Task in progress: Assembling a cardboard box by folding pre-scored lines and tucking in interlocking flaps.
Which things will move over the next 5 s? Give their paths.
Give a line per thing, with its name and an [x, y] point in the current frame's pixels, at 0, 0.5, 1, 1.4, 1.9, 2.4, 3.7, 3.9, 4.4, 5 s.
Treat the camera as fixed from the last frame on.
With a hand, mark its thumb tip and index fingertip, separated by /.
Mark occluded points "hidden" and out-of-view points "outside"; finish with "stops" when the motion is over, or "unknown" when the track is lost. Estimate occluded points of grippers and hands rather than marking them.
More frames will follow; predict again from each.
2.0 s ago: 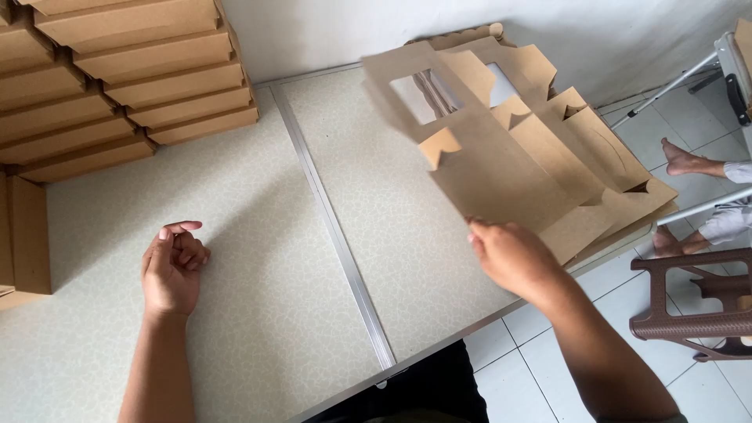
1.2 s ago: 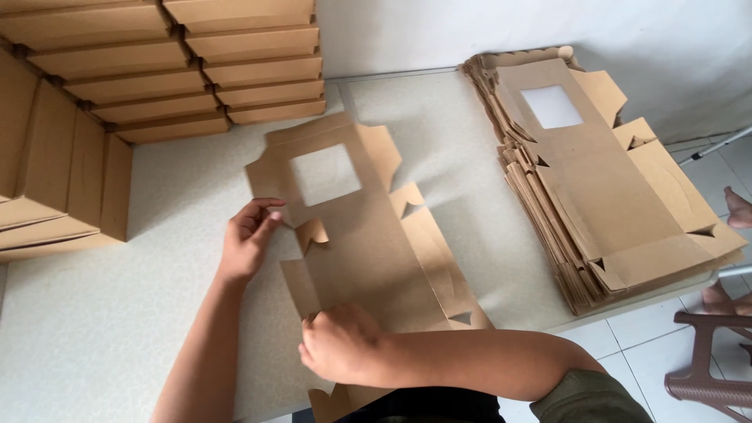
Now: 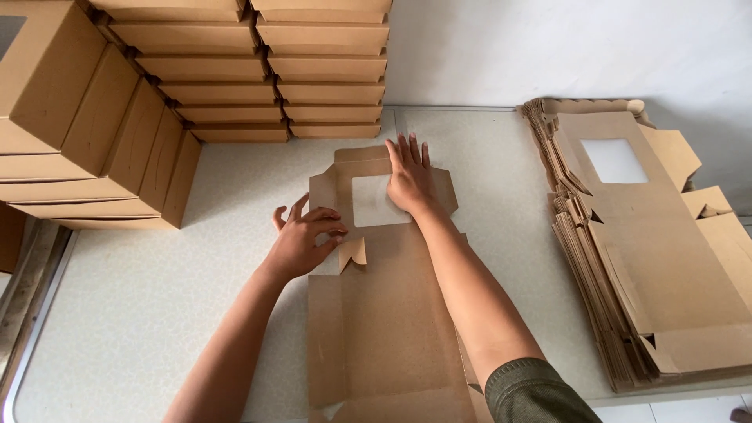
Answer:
left hand: [340, 242]/[342, 232] [364, 252]/[369, 228] [377, 191]/[366, 163] [377, 191]/[370, 161] [377, 191]/[369, 161] [377, 190]/[366, 154] [377, 190]/[362, 159] [378, 190]/[363, 159] [390, 188]/[380, 168] [411, 212]/[381, 165]
right hand: [398, 175]/[389, 143] [398, 174]/[393, 142] [397, 168]/[386, 168] [391, 171]/[379, 163] [394, 174]/[390, 161] [396, 174]/[404, 162] [419, 175]/[436, 155] [433, 188]/[452, 155] [410, 211]/[411, 177] [438, 229]/[426, 213]

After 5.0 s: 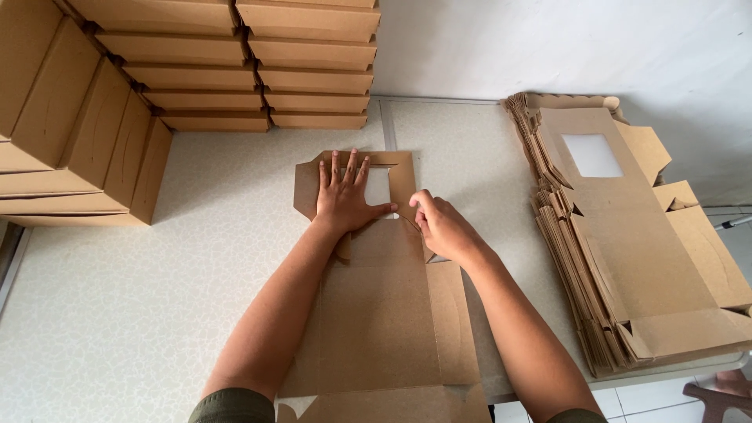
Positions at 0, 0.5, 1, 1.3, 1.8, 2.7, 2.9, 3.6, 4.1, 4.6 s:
left hand: [399, 209]/[367, 160] [397, 210]/[367, 160] [398, 209]/[367, 160] [398, 208]/[367, 159] [396, 209]/[367, 160] [397, 206]/[368, 159] [397, 207]/[367, 159] [420, 244]/[406, 176] [405, 249]/[405, 168] [402, 249]/[392, 174]
right hand: [426, 226]/[414, 209] [426, 212]/[420, 193] [420, 206]/[426, 186] [418, 197]/[423, 181] [412, 170]/[418, 160] [427, 175]/[429, 166] [446, 212]/[442, 205] [422, 250]/[412, 218] [430, 252]/[422, 219] [425, 251]/[419, 222]

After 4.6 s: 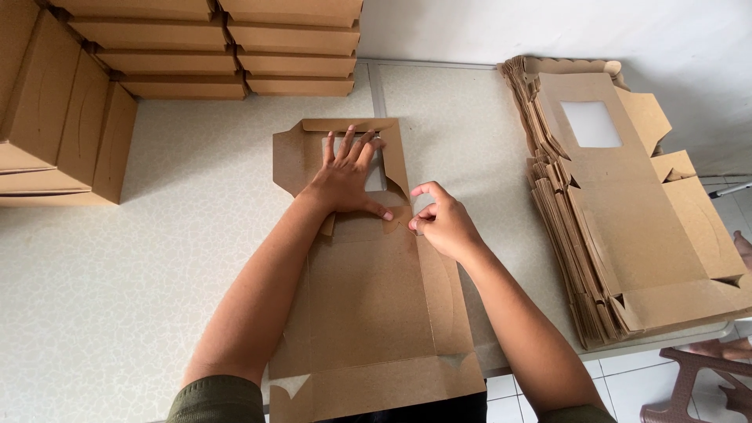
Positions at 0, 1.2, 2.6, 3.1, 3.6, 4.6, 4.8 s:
brown cardboard box blank with window: [364, 244] [360, 238] [357, 227] stops
left hand: [394, 226]/[383, 146] [385, 202]/[376, 150] [403, 217]/[395, 198] [390, 241]/[393, 192] stops
right hand: [417, 227]/[411, 197] [427, 227]/[413, 198] [421, 241]/[418, 218] [417, 247]/[416, 222] [436, 299]/[432, 278] [431, 293]/[432, 276] [430, 280]/[431, 263]

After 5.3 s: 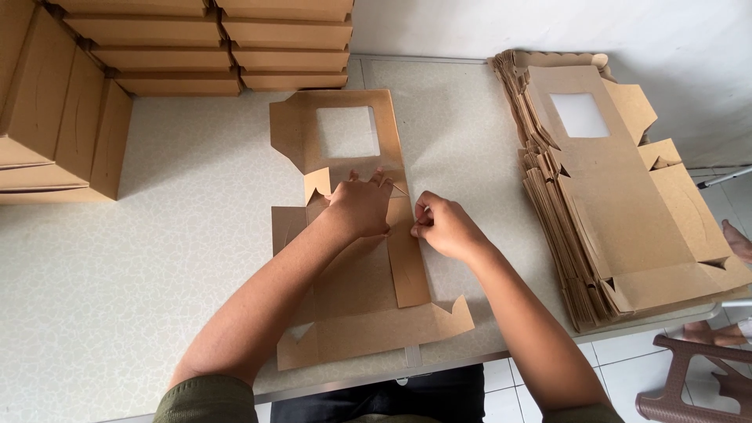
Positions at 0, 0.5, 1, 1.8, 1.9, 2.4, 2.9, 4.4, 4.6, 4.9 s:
left hand: [387, 234]/[387, 184] [387, 232]/[388, 184] [386, 234]/[388, 185] [419, 317]/[423, 234] [411, 336]/[422, 251] [400, 328]/[419, 250] [399, 329]/[419, 249] [426, 294]/[418, 252] [285, 171]/[290, 179] [299, 142]/[302, 136]
right hand: [416, 234]/[420, 222] [413, 204]/[414, 195] [434, 241]/[435, 236] [421, 325]/[438, 318] [424, 322]/[435, 318] [441, 341]/[437, 344] [437, 339]/[435, 340] [385, 155]/[390, 143] [374, 155]/[381, 144] [348, 148]/[357, 147]

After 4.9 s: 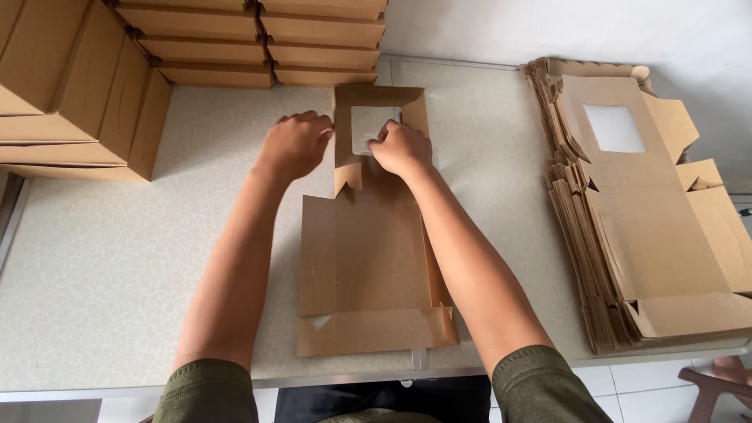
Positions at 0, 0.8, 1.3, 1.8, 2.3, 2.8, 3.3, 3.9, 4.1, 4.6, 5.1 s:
left hand: [325, 138]/[329, 132] [331, 164]/[331, 164] [332, 165]/[335, 165] [336, 156]/[338, 155] [329, 141]/[332, 144] [319, 126]/[328, 132] [323, 109]/[329, 113] [323, 103]/[328, 95] [320, 100]/[332, 95] [314, 160]/[327, 150] [327, 211]/[313, 205]
right hand: [373, 146]/[381, 146] [357, 149]/[350, 124] [355, 150]/[348, 126] [355, 150]/[348, 127] [357, 148]/[349, 130] [360, 149]/[347, 129] [359, 149]/[347, 130] [359, 148]/[347, 129] [360, 148]/[348, 128] [358, 147]/[351, 128] [339, 176]/[343, 158]

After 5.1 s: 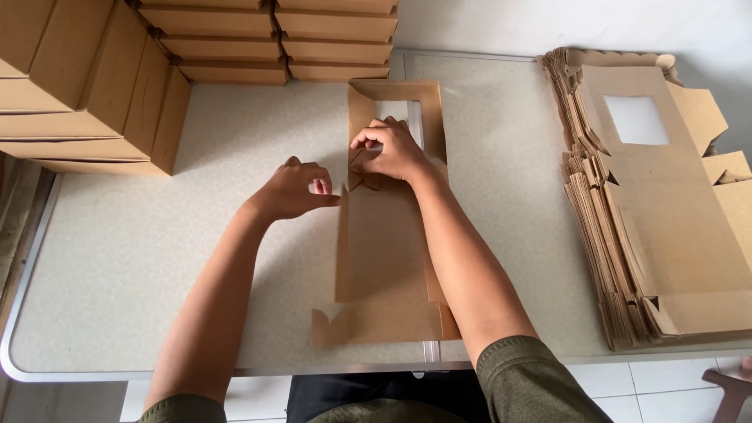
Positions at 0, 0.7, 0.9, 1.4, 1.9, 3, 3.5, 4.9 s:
left hand: [341, 204]/[327, 198] [366, 210]/[344, 194] [365, 208]/[349, 202] [347, 209]/[346, 214] [348, 273]/[352, 283] [347, 294]/[354, 295] [345, 275]/[356, 273] [349, 230]/[349, 237]
right hand: [353, 169]/[357, 151] [371, 185]/[367, 178] [367, 201]/[369, 197] [368, 202]/[367, 194] [373, 201]/[371, 196] [375, 225]/[365, 202] [373, 225]/[366, 204] [371, 226]/[368, 211]

